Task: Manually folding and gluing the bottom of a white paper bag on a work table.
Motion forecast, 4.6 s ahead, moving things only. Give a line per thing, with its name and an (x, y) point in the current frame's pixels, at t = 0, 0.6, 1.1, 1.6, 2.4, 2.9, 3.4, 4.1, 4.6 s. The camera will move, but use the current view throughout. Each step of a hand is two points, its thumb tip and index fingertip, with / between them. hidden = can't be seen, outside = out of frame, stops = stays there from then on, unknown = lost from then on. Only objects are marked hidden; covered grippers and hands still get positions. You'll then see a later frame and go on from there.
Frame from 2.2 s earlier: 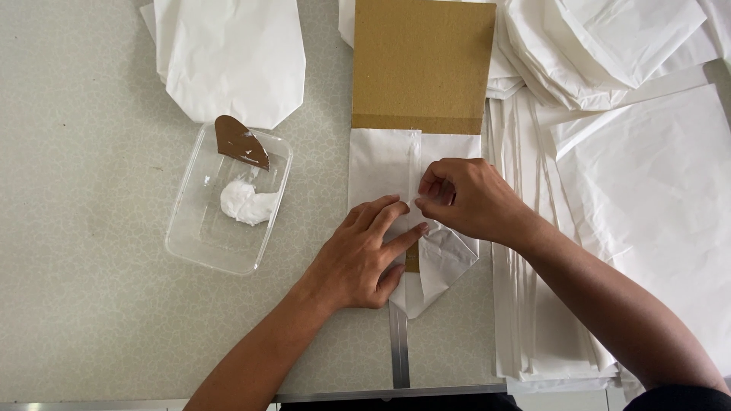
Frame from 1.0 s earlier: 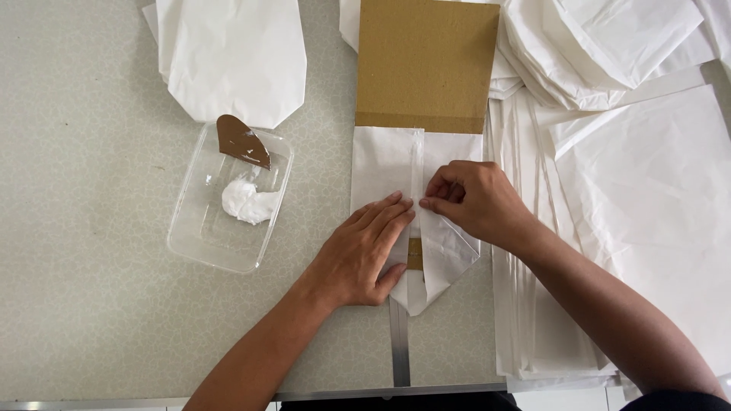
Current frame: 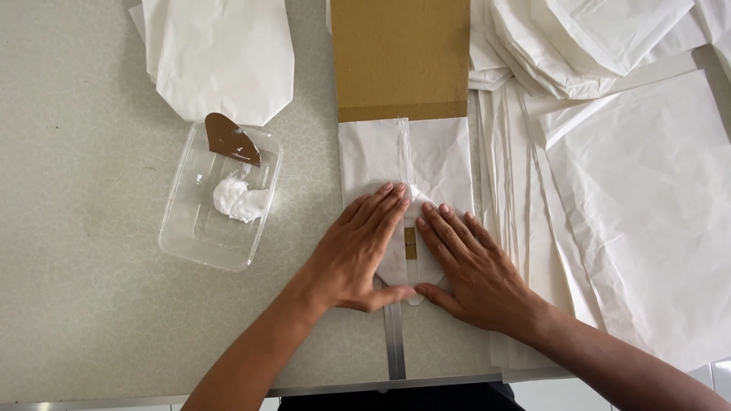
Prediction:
white paper bag: (408, 201) (406, 202) (410, 203) (412, 189) (418, 213) (402, 199) stops
small brown glue spreader: (231, 139) (231, 139) (231, 139) (203, 157) (245, 171) (437, 185) (437, 189) (415, 168) (413, 150)
clear plastic glue container: (222, 194) (222, 194) (222, 194) (222, 194) (235, 200) stops
left hand: (414, 298)/(405, 201) (418, 301)/(422, 205) (413, 299)/(412, 218) (415, 295)/(410, 227) (415, 297)/(418, 211) (401, 235)/(398, 189) (398, 236)/(404, 230) (403, 244)/(407, 237) (403, 242)/(405, 235)
right hand: (413, 293)/(416, 221) (398, 315)/(422, 213) (258, 155)/(254, 105) (210, 154)/(208, 148) (268, 175)/(258, 167) (461, 175)/(462, 150) (455, 192)/(461, 172) (436, 159)/(431, 142) (429, 148)/(423, 128)

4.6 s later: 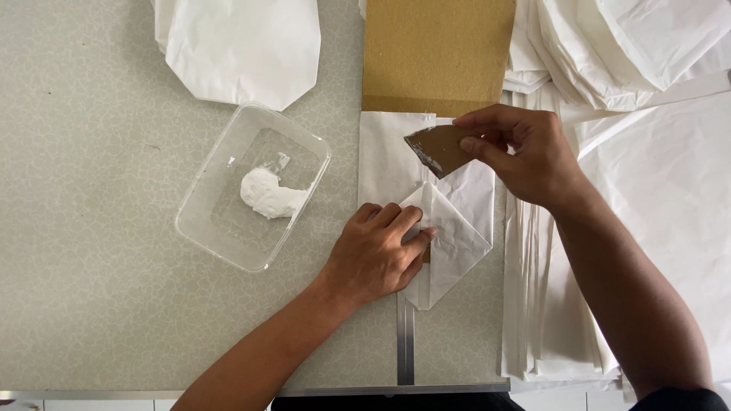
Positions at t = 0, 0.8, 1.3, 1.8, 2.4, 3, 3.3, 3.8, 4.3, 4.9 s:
white paper bag: (426, 201) (426, 200) (426, 202) (427, 200) (426, 201) (430, 199) (429, 198) (444, 180) (426, 205) (429, 205)
small brown glue spreader: (442, 148) (453, 180) (458, 184) (460, 176) (457, 174) (466, 258) (458, 265) (293, 163) (288, 134) (288, 134)
left hand: (423, 245)/(425, 237) (422, 246)/(427, 237) (422, 247)/(428, 236) (421, 247)/(428, 238) (421, 248)/(430, 237) (428, 252)/(432, 232) (427, 250)/(430, 232) (425, 252)/(425, 232) (417, 246)/(434, 228) (411, 226)/(416, 190)
right hand: (460, 148)/(456, 126) (470, 186)/(464, 160) (477, 180)/(470, 181) (476, 180)/(471, 189) (468, 178)/(470, 188) (482, 269)/(483, 274) (480, 274)/(474, 282) (310, 156)/(310, 168) (365, 140)/(346, 121) (451, 237)/(450, 199)

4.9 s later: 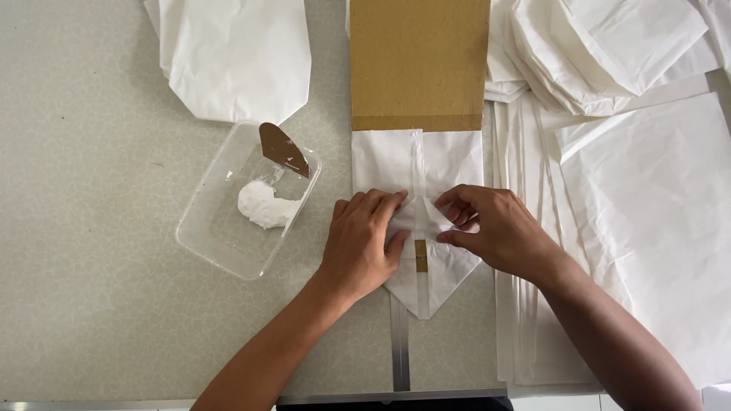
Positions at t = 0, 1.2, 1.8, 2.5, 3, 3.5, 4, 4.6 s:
large brown cardboard template: (419, 65) (419, 65) (440, 79) (430, 71) stops
left hand: (401, 234)/(405, 199) (407, 235)/(412, 220) (401, 246)/(414, 237) (394, 312)/(399, 281) (398, 304)/(394, 286) (402, 273)/(396, 275) (410, 272)/(413, 266) (416, 263)/(416, 262)
right hand: (441, 243)/(439, 206) (439, 239)/(441, 216) (448, 250)/(430, 222) (437, 309)/(426, 297) (432, 318)/(416, 319) (439, 287)/(442, 260) (444, 274)/(440, 257) (441, 267)/(442, 254)

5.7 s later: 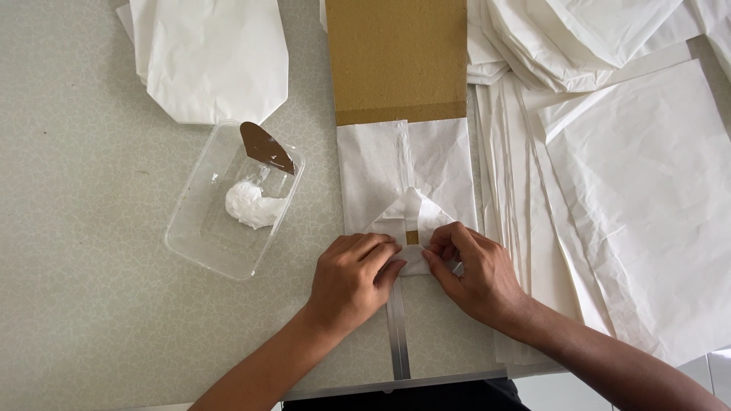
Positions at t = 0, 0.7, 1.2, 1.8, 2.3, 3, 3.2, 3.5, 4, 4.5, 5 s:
left hand: (402, 257)/(400, 254) (398, 259)/(404, 250) (391, 244)/(392, 212) (396, 237)/(409, 209) (398, 231)/(407, 220) (396, 234)/(402, 235) (399, 242)/(410, 242) (399, 250)/(410, 248) (390, 261)/(415, 244) (383, 261)/(413, 245) (384, 261)/(413, 245)
right hand: (426, 254)/(434, 248) (422, 251)/(441, 182) (422, 246)/(427, 191) (427, 232)/(427, 206) (433, 225)/(431, 218) (445, 246)/(429, 243) (444, 252)/(428, 244) (447, 260)/(428, 238) (449, 251)/(439, 223) (450, 241)/(444, 217) (454, 237)/(454, 209)

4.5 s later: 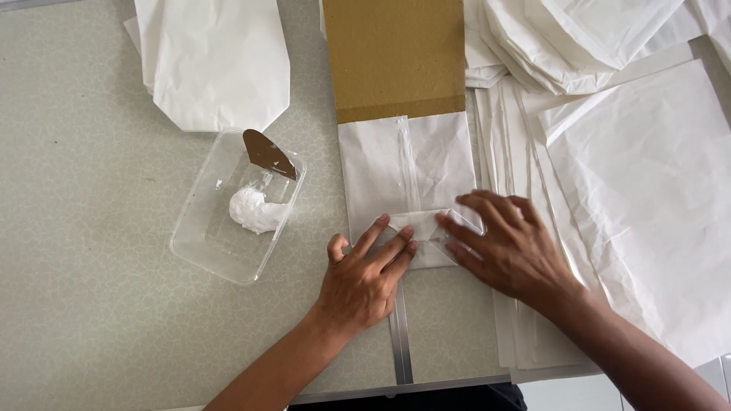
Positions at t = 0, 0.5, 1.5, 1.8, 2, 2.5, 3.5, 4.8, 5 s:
left hand: (385, 263)/(415, 247) (386, 263)/(415, 247) (379, 266)/(403, 246) (380, 268)/(406, 246) (378, 266)/(402, 248) (378, 267)/(404, 235) (384, 268)/(410, 237) (399, 241)/(409, 221) (402, 238)/(403, 215)
right hand: (452, 243)/(446, 219) (456, 239)/(455, 211) (426, 265)/(415, 235) (427, 267)/(419, 246) (422, 267)/(414, 245) (422, 272)/(409, 241) (428, 268)/(424, 239) (439, 232)/(433, 193) (428, 247)/(428, 198)

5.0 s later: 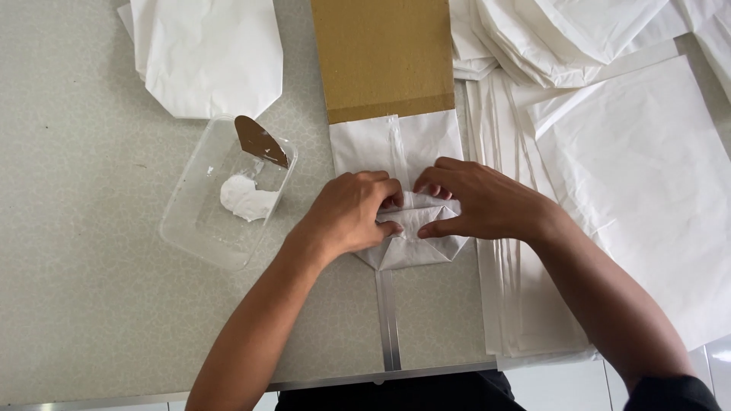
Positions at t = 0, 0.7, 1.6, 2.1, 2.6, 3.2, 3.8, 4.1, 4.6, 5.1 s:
white paper bag: (400, 192) (399, 194) (397, 179) (401, 192) (399, 197) (399, 196) (402, 196) (403, 196) (406, 201) (417, 189)
large brown cardboard template: (384, 54) (384, 54) (387, 39) (398, 52) (397, 56) (399, 56) (399, 56) (399, 56) (403, 59) (421, 23)
left hand: (394, 231)/(395, 209) (397, 239)/(394, 213) (394, 229)/(389, 223) (396, 261)/(385, 256) (393, 261)/(392, 240) (393, 260)/(391, 233) (399, 263)/(388, 239) (399, 222)/(391, 205) (406, 233)/(398, 219) (409, 224)/(399, 208)
right hand: (418, 239)/(420, 192) (423, 251)/(419, 200) (424, 228)/(420, 222) (413, 262)/(414, 251) (416, 267)/(414, 231) (412, 267)/(411, 229) (421, 291)/(409, 231) (411, 246)/(415, 209) (445, 102)/(473, 71) (493, 53)/(492, 49)

